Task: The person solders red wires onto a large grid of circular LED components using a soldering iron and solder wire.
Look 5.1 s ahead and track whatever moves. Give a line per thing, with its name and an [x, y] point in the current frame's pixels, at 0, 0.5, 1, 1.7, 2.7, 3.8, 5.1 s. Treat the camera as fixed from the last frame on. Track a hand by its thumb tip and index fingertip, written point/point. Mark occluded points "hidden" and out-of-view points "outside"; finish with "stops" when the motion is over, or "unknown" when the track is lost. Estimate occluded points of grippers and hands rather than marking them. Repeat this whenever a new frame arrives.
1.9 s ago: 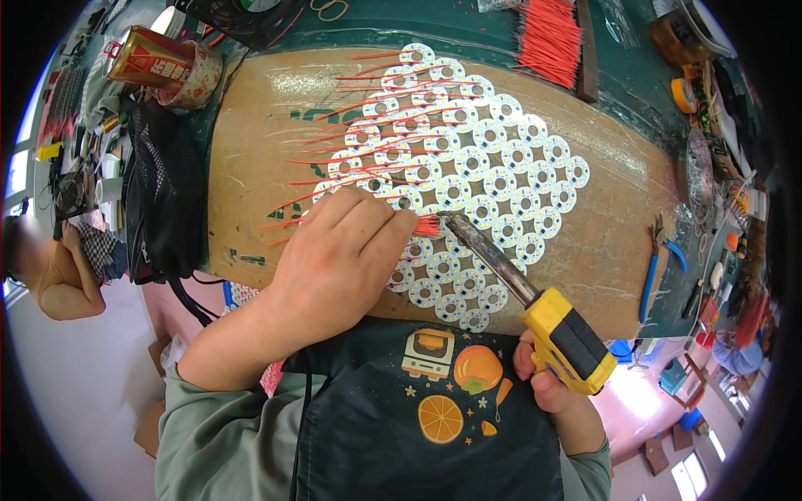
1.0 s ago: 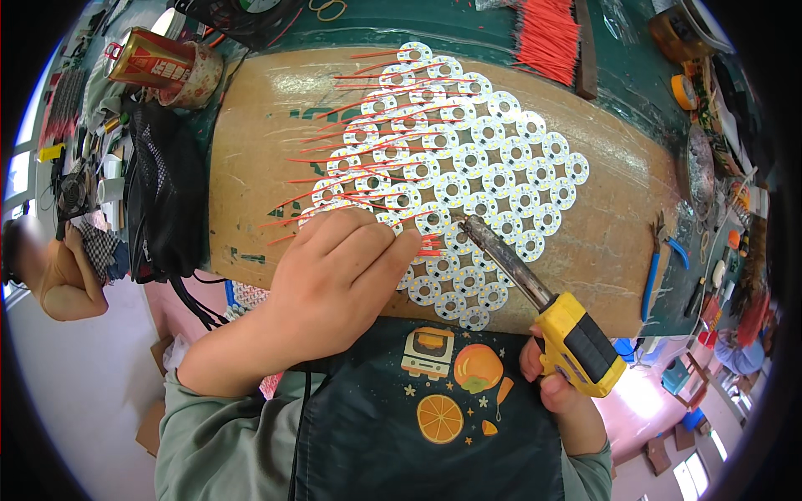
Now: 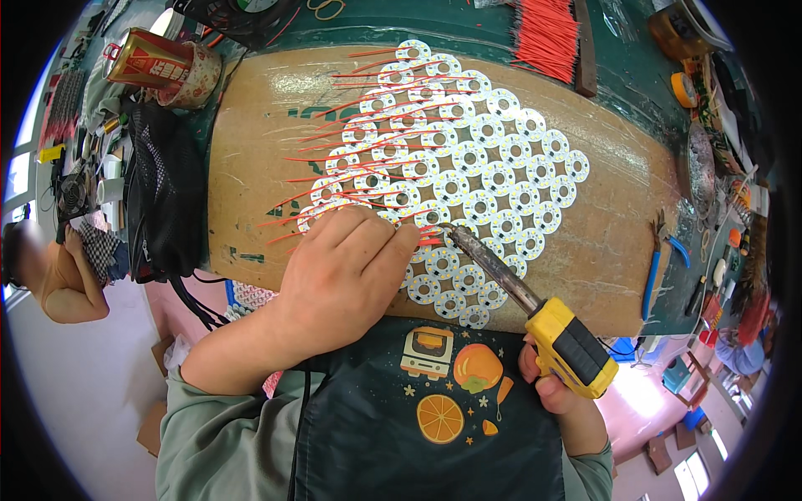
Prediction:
yellow soldering gun: [554, 326] [551, 324] [553, 327] [556, 328] [590, 295] [560, 293] [571, 296]
small bunch of red wires: [427, 237] [426, 236] [427, 236] [427, 236] [443, 197] [441, 195] [403, 194]
left hand: [383, 256]/[413, 229] [385, 252]/[412, 226] [386, 255]/[413, 229] [387, 252]/[413, 227] [396, 214]/[424, 189] [401, 211]/[427, 185] [360, 211]/[392, 183]
right hand: [522, 383]/[529, 375] [518, 379]/[526, 374] [523, 384]/[531, 375] [521, 385]/[528, 375] [554, 379]/[549, 315] [524, 360]/[528, 343] [532, 361]/[530, 327]

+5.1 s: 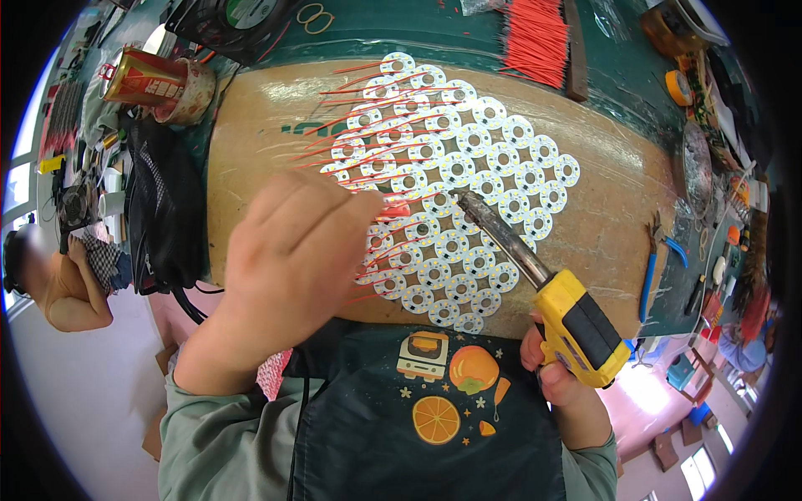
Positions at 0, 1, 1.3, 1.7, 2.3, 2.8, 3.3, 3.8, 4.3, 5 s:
yellow soldering gun: [565, 301] [557, 307] [556, 308] [577, 300] [577, 271] [569, 267] [568, 266] [575, 288] [566, 290] [581, 280]
small bunch of red wires: [392, 208] [439, 218] [439, 220] [439, 223] [451, 173] [447, 173] [446, 173] [457, 184] stops
left hand: [351, 225]/[380, 198] [397, 235]/[422, 209] unknown
right hand: [528, 366]/[525, 333] [522, 369]/[527, 354] [524, 372]/[525, 350] [550, 383]/[539, 300] [547, 349]/[539, 302] [537, 348]/[533, 292] [538, 346]/[533, 300] [538, 357]/[537, 326] [528, 355]/[529, 328] [556, 361]/[545, 291]

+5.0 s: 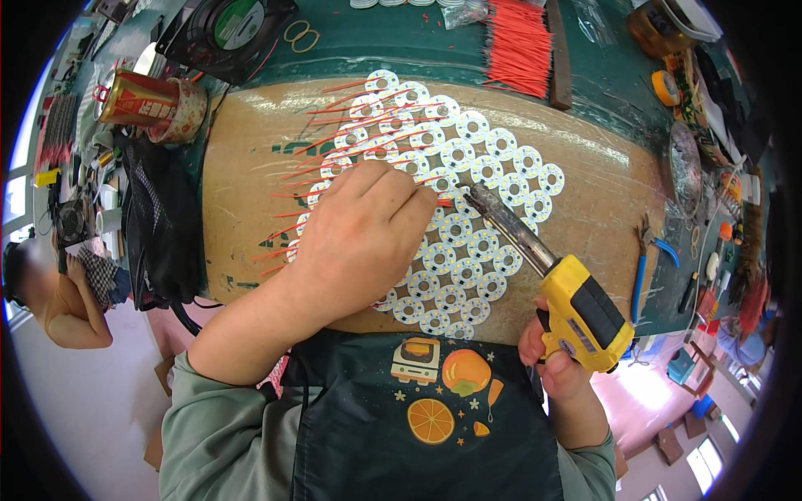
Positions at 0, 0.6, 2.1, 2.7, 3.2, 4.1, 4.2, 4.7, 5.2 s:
yellow soldering gun: [570, 287] [639, 193] [570, 290] [594, 258] [570, 248] [568, 246] [567, 247] [586, 251] [572, 270]
small bunch of red wires: [444, 203] [441, 204] [445, 204] [452, 159] [452, 157] [455, 159] [455, 160] [455, 161] [462, 177]
left hand: [408, 215]/[427, 197] [407, 213]/[428, 196] [407, 216]/[428, 199] [417, 170]/[433, 155] [422, 167]/[437, 153] [424, 169]/[441, 156] [424, 169]/[440, 155] [422, 167]/[436, 155] [424, 188]/[445, 172]
right hand: [546, 366]/[536, 298] [609, 250]/[619, 209] [542, 374]/[535, 296] [565, 344]/[554, 264] [537, 332]/[541, 260] [535, 326]/[537, 273] [534, 326]/[537, 273] [558, 339]/[545, 261] [542, 342]/[539, 323]

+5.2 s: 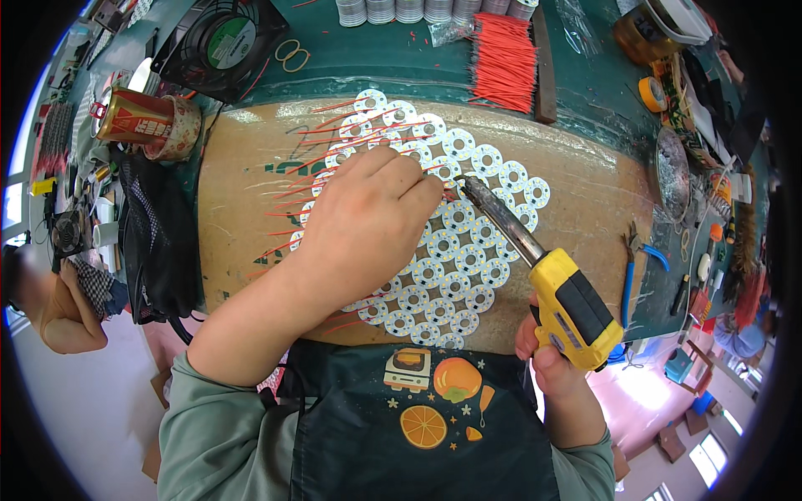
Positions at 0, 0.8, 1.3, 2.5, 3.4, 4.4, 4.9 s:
yellow soldering gun: [559, 279] [559, 275] [610, 237] [556, 229] [566, 249] [580, 248] [591, 256]
small bunch of red wires: [449, 193] [448, 191] [458, 157] [455, 148] [457, 156] [457, 158] [479, 161]
left hand: [412, 204]/[432, 189] [412, 203]/[431, 188] [431, 160]/[439, 152] [428, 152]/[440, 142] [428, 168]/[447, 154] [427, 170]/[446, 153] [440, 175]/[470, 160]
right hand: [531, 350]/[528, 332] [531, 349]/[528, 302] [589, 341]/[568, 250] [534, 311]/[530, 259] [541, 332]/[535, 261] [561, 331]/[542, 262] [568, 334]/[550, 266]

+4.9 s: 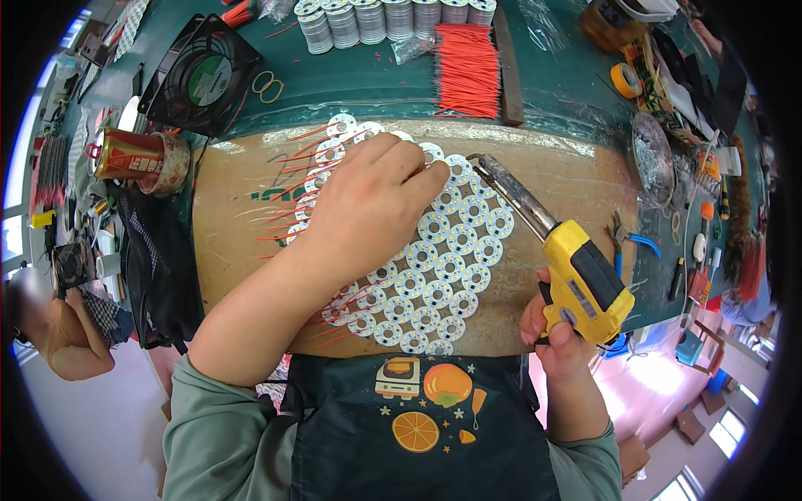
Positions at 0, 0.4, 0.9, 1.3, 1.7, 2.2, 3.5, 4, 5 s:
yellow soldering gun: [573, 252] [563, 248] [557, 246] [561, 248] [586, 247] [598, 246] [594, 249] [558, 269] [574, 262]
small bunch of red wires: hidden hidden hidden hidden hidden hidden [456, 175] [444, 191] [447, 187]
left hand: [415, 188]/[442, 171] [418, 186]/[444, 168] [418, 186]/[443, 168] [417, 188]/[442, 170] [422, 181]/[437, 163] [444, 83]/[452, 77] [429, 180]/[444, 164] [411, 193]/[432, 178] [404, 200]/[431, 176]
right hand: [554, 332]/[535, 266] [545, 328]/[530, 265] [532, 321]/[526, 284] [546, 327]/[530, 266] [569, 323]/[546, 256] [575, 317]/[560, 251] [573, 327]/[556, 253] [535, 352]/[528, 284] [560, 344]/[536, 275]

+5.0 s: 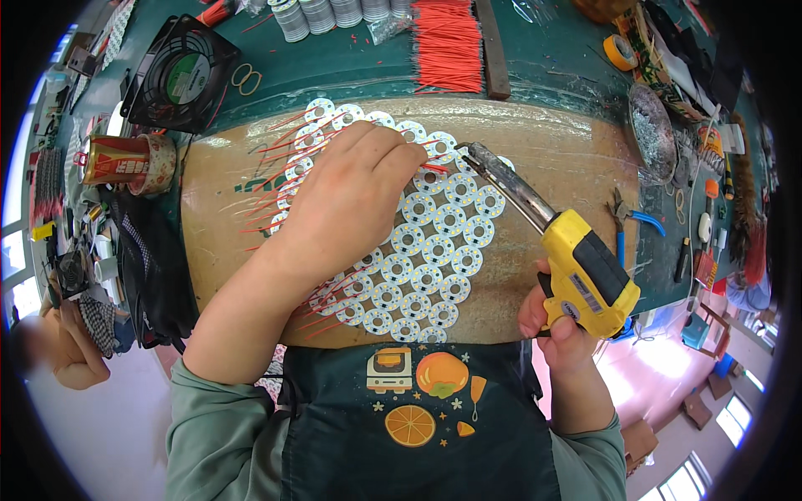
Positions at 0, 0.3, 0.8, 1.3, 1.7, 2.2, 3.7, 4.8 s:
yellow soldering gun: [573, 242] [563, 239] [558, 237] [561, 238] [557, 237] [555, 239] [561, 264] [552, 261]
small bunch of red wires: [432, 167] [431, 167] [431, 166] [432, 165] [432, 164] [432, 165] [422, 179] [419, 181]
left hand: [388, 183]/[415, 157] [397, 174]/[415, 156] [403, 169]/[417, 155] [403, 171]/[417, 156] [402, 170]/[418, 156] [400, 171]/[417, 155] [389, 193]/[404, 175] [390, 194]/[406, 175]
right hand: [559, 330]/[533, 257] [554, 327]/[531, 252] [541, 322]/[528, 257] [543, 322]/[531, 258] [538, 318]/[527, 271] [534, 321]/[527, 274] [540, 354]/[529, 298] [529, 345]/[521, 317]

